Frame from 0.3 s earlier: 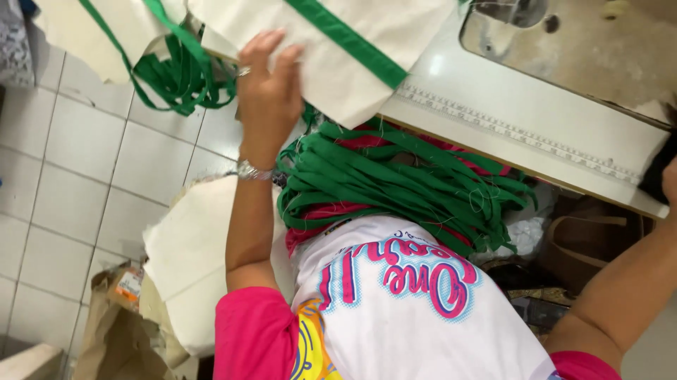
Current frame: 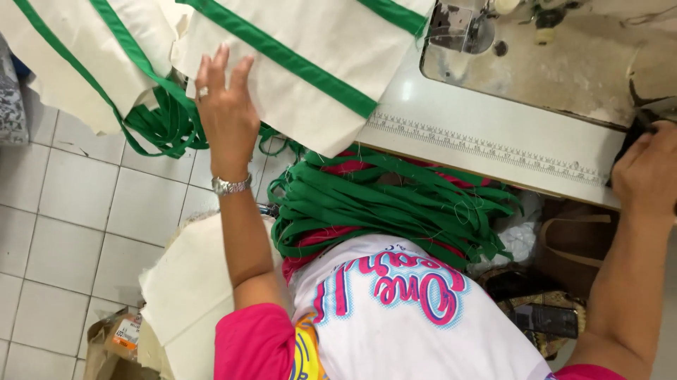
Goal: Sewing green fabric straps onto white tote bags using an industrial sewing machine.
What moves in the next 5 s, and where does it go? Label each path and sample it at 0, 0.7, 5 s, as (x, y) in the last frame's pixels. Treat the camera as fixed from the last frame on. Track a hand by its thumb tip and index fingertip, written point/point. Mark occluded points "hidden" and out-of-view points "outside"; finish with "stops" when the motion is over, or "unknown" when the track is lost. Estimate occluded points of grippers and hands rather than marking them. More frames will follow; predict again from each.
black scissors: (635, 129) (484, 65) hidden
left hand: (244, 93)/(255, 57) (293, 132)/(290, 113) (210, 227)/(202, 223)
right hand: (638, 133)/(649, 119) (442, 37)/(456, 35) (495, 155)/(492, 142)

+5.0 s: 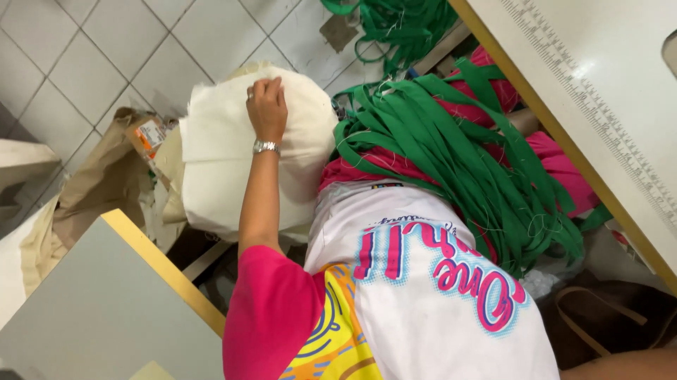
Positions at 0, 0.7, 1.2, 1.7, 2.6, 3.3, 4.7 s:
plain white fabric panel: (254, 153) (259, 150) (500, 188) outside (623, 83) (625, 70) (625, 70)
left hand: (283, 85)/(277, 76) (251, 87)/(239, 84) (439, 150)/(469, 128) (612, 16)/(595, 29) (645, 16)/outside (523, 180)/(555, 157) outside
right hand: (647, 202)/(647, 187) (519, 149)/(523, 138) (633, 246)/(626, 208) outside (674, 130)/outside (498, 217)/(519, 204) outside/(674, 311)

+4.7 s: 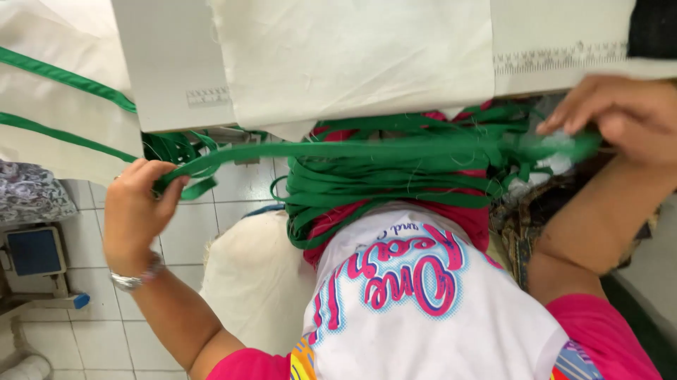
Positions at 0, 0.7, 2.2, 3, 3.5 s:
plain white fabric panel: (354, 47) (354, 47) (340, 23) stops
green fabric strap: (370, 150) (456, 141) (412, 9) (399, 19) (402, 17)
left hand: (185, 177)/(175, 173) (245, 130)/(250, 130) outside outside outside
right hand: (606, 121)/(566, 130) (590, 188)/(603, 143) (411, 25)/outside (398, 30)/(398, 1) (396, 19)/outside

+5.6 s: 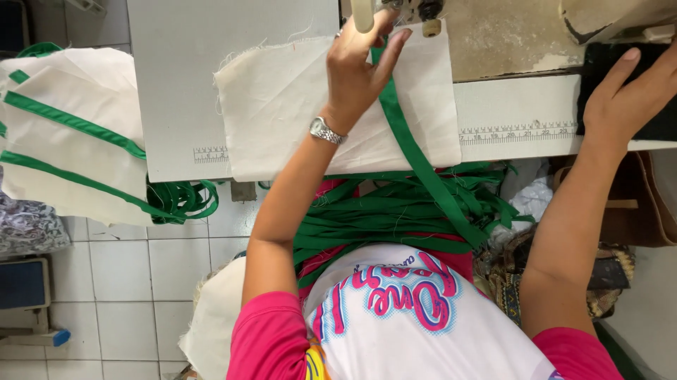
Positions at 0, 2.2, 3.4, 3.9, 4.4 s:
left hand: (406, 33)/(395, 20) (379, 95)/(380, 99) (395, 62)/(393, 66) (389, 49)/(390, 34) (393, 85)/(391, 96)

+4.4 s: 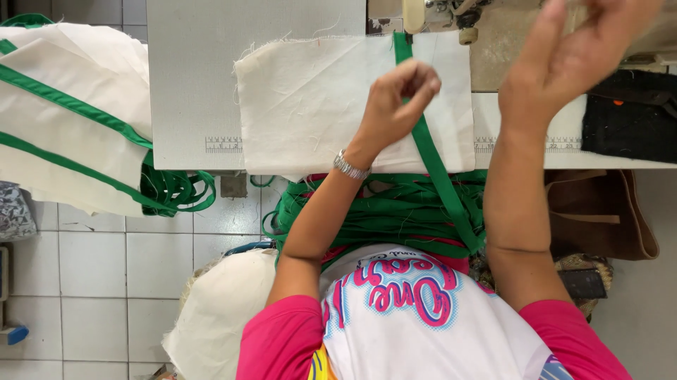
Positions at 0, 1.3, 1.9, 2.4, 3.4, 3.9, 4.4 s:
black scissors: (637, 94) (637, 94) (621, 84) (570, 111) (631, 100) stops
left hand: (439, 84)/(434, 96) (424, 81)/(454, 61) (462, 99)/(463, 104) (483, 99)/(480, 107) (406, 33)/(405, 34) (415, 26)/(410, 19) (412, 29)/(408, 26)
right hand: (567, 12)/(568, 13) (451, 83)/(448, 90) (601, 90)/(607, 72) (494, 99)/(501, 107) unknown

